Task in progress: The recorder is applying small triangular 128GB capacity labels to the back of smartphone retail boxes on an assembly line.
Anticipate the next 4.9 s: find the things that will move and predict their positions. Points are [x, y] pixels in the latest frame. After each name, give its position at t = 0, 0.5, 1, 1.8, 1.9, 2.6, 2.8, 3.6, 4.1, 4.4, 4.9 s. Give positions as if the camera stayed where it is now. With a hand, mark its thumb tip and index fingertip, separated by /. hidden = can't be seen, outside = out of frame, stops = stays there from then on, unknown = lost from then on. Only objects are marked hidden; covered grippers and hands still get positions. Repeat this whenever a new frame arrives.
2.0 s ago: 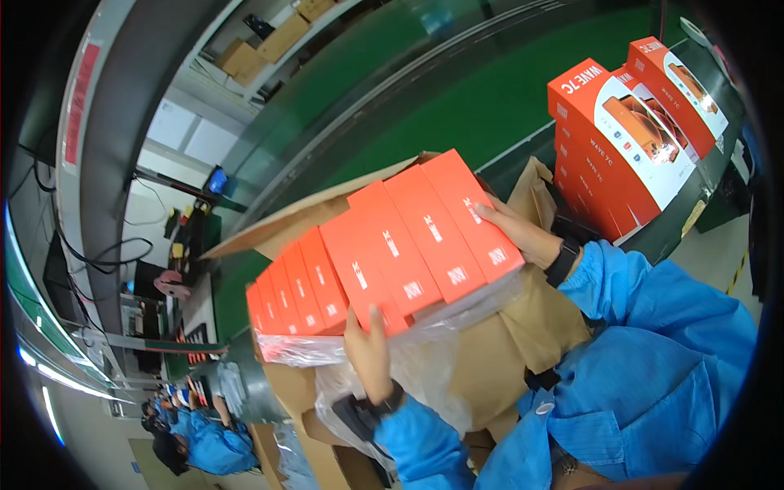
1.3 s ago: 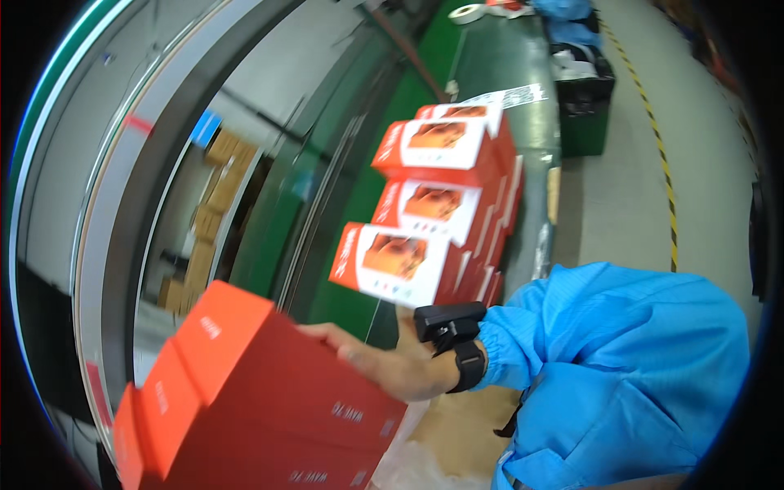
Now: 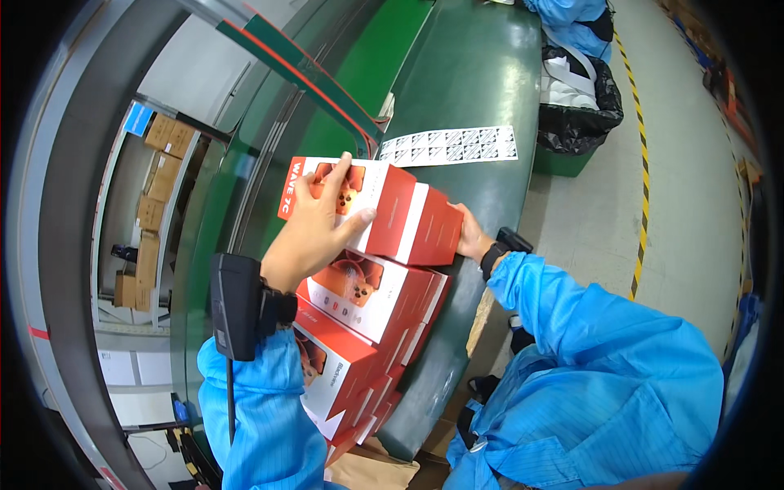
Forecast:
stack of orange phone boxes: [374, 211] [382, 209] [366, 226] stops
stack of orange phone boxes: [264, 488] [264, 488] [264, 488] [265, 478] [264, 478] outside outside [417, 60] [396, 125] [385, 176] [390, 141]
sheet of triangular labels: [450, 146] [450, 146] [450, 146] [450, 146] [450, 146] [450, 146] [450, 146] [450, 146] [450, 146] [450, 146] [426, 150]
orange WAVE 7C phone box: hidden hidden hidden [269, 464] [269, 464] outside outside hidden [347, 106] [361, 167] [374, 131]
left hand: [378, 212]/[344, 158] [406, 246]/[370, 200] outside outside outside outside outside unknown
right hand: [452, 201]/[434, 202] [453, 198]/[443, 199] outside [266, 475]/[270, 460] [265, 476]/[271, 461] [251, 456]/[248, 462] [276, 449]/[266, 466] [569, 135]/[501, 132] [483, 140]/[454, 137] [450, 176]/[442, 179] [432, 170]/[419, 145]

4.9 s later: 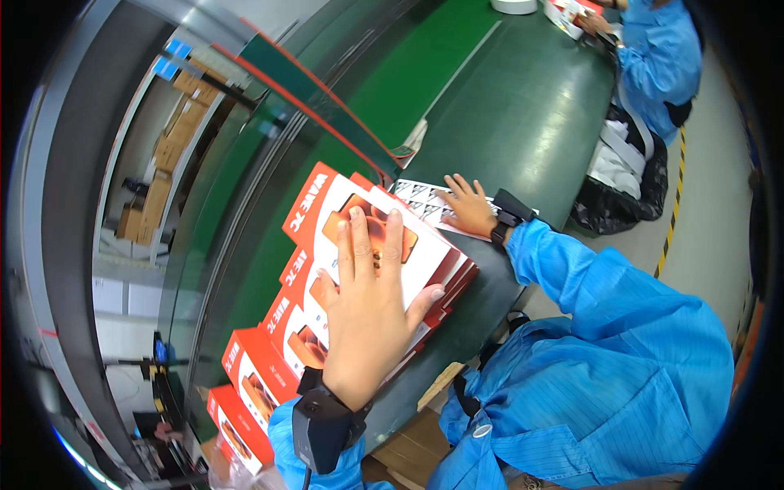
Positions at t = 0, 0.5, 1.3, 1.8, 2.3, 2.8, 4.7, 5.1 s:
stack of orange phone boxes: [312, 288] [312, 288] [312, 288] [312, 288] [344, 306] [359, 308] [415, 265] [466, 201]
stack of orange phone boxes: [386, 251] [377, 236] [377, 236] [377, 236] [403, 236] [428, 235] [450, 210] [518, 159]
stack of orange phone boxes: [298, 341] [298, 341] [298, 341] [298, 341] [312, 355] [316, 353] [389, 323] [429, 279]
sheet of triangular labels: [441, 208] [493, 204] [528, 155] stops
orange WAVE 7C phone box: [370, 239] [369, 231] [369, 231] [369, 231] [402, 236] [426, 236] [450, 209] [509, 160]
left hand: [429, 286]/[388, 217] [390, 411]/[359, 385] [419, 388]/[398, 386] [403, 379]/[388, 381] unknown
right hand: [444, 221]/[438, 190] [496, 219]/[493, 183] [466, 217]/[455, 193] [387, 164]/[379, 163] [374, 186]/[368, 193] [391, 194]/[387, 202] [482, 172]/[465, 188] [654, 101]/[634, 95]

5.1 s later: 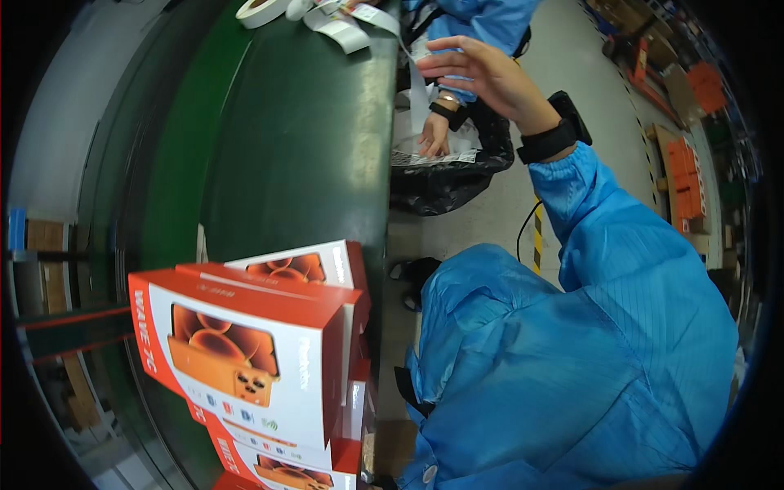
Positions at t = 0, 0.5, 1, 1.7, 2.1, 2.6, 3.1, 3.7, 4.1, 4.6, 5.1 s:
sheet of triangular labels: [435, 157] [433, 124] [353, 71] [234, 187] [259, 108] [220, 44] [272, 95] [275, 160] [117, 312] [209, 419] [255, 473]
orange WAVE 7C phone box: [233, 355] [233, 355] [233, 355] [233, 355] [233, 355] [216, 281] hidden outside outside outside outside
right hand: [463, 40]/[427, 46] [411, 144]/[404, 121] [423, 13]/[407, 8] [300, 220]/[297, 232] [314, 98]/[303, 111] [264, 119]/[271, 136] [236, 142]/[250, 144] [230, 273]/[264, 270] [177, 285]/[176, 281] [314, 485]/outside [271, 474]/[265, 440]

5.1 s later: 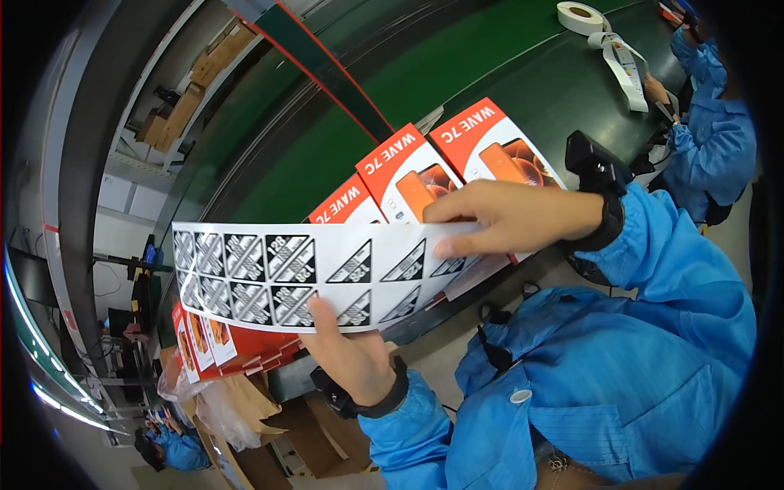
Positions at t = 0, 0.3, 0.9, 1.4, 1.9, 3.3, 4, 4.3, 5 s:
sheet of triangular labels: [325, 276] [335, 316] [331, 326] [396, 327] [332, 340] [464, 339] [469, 336] [463, 342] [314, 308]
triangular 128GB label: hidden hidden hidden hidden [356, 318] [375, 325] [377, 325] [369, 325] hidden
left hand: [309, 297]/[295, 268] [274, 343]/[264, 311] [351, 368]/[342, 338] [385, 345]/[365, 320] [355, 354]/[298, 339] [444, 347]/[443, 344] [447, 343]/[447, 339] [443, 348]/[443, 342] [314, 352]/[325, 338]
right hand: [440, 261]/[438, 247] [482, 316]/[461, 298] [387, 235]/[375, 215] [373, 274]/[358, 278] [379, 339]/[357, 321] [376, 320]/[377, 315] [377, 319]/[381, 313] [382, 320]/[365, 297] [349, 361]/[331, 347]

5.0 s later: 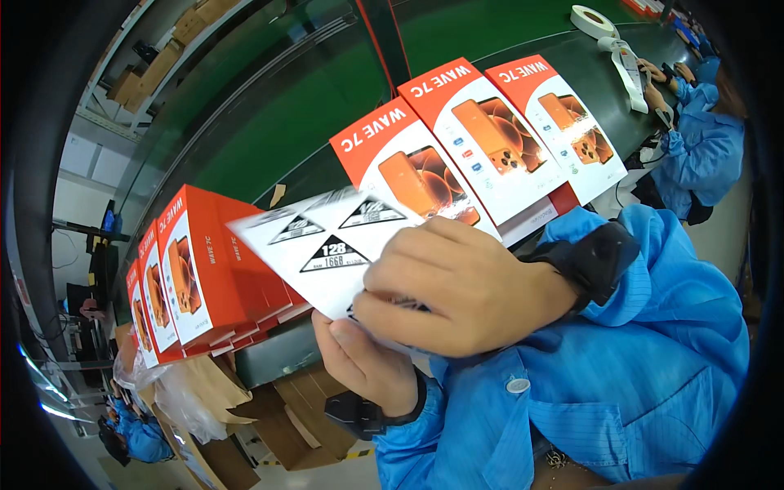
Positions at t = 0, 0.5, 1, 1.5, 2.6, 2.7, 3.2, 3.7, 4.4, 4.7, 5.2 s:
sheet of triangular labels: [337, 251] [344, 297] [351, 288] [367, 287] [347, 290] [347, 290] [380, 248] [417, 207] [460, 177] [447, 217] [420, 264]
triangular 128GB label: [361, 309] [383, 284] [510, 199] [497, 214] [488, 224] [489, 225] hidden hidden hidden hidden [517, 192]
triangular 128GB label: hidden hidden hidden hidden hidden hidden hidden [507, 195] [536, 172] [607, 148] [581, 194]
left hand: [338, 315]/[347, 295] [368, 303]/[374, 303] [305, 330]/[318, 319] [330, 330]/[332, 310] [321, 336]/[321, 313] [323, 336]/[319, 313] [310, 279]/[274, 280] [490, 213]/[458, 197] [513, 201]/[480, 188] [445, 230]/[407, 218] [405, 270]/[363, 274]
right hand: [399, 323]/[379, 301] [407, 306]/[400, 293] [515, 179]/[508, 173] [502, 206]/[504, 205] [495, 212]/[495, 215] [492, 221]/[482, 214] [530, 236]/[521, 184] [519, 214]/[516, 188] [545, 202]/[549, 182] [613, 159]/[606, 151] [578, 193]/[576, 187]

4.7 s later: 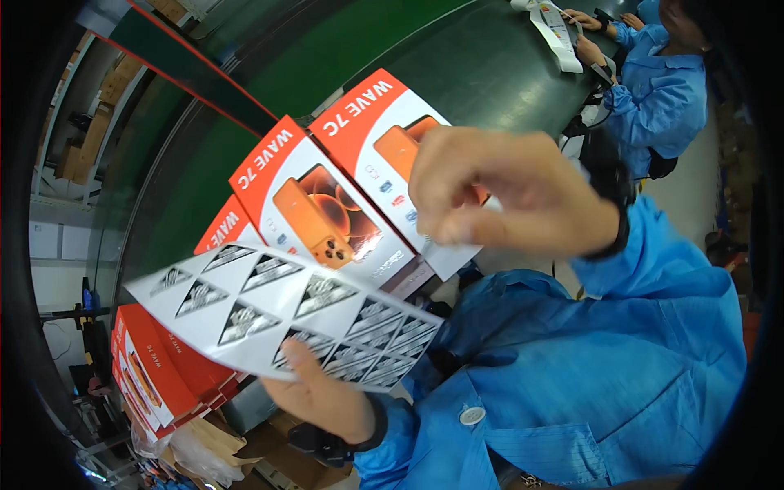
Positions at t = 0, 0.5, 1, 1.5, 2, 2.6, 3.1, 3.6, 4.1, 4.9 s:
sheet of triangular labels: [294, 316] [293, 353] [298, 354] [288, 360] [266, 296] [455, 68] [429, 28] [243, 349] [307, 408] [311, 390]
row of three orange phone boxes: [321, 211] [321, 211] [321, 211] [321, 211] [324, 191] [489, 50] [499, 58] stops
triangular 128GB label: hidden [339, 297] [339, 297] [339, 297] [335, 279] hidden hidden hidden hidden hidden
triangular 128GB label: [435, 235] [446, 259] [451, 261] [442, 261] [449, 251] hidden hidden hidden hidden hidden
triangular 128GB label: hidden hidden hidden hidden hidden hidden hidden [282, 372] [316, 415] [310, 344]
left hand: [285, 340]/[262, 324] [262, 378]/[251, 367] [267, 374]/[254, 363] [263, 382]/[244, 372] [231, 302]/[227, 278] [445, 45]/[446, 46] [421, 17]/[416, 19] [279, 408]/[276, 360] [319, 435]/[330, 409] [304, 420]/[306, 403]
right hand: [443, 254]/[437, 238] [439, 261]/[439, 249] [447, 255]/[448, 248] [428, 239]/[412, 197] [449, 155]/[430, 105] [544, 51]/[534, 45] [525, 39]/[515, 13] [347, 398]/[295, 389] [341, 419]/[322, 423] [308, 339]/[309, 335]

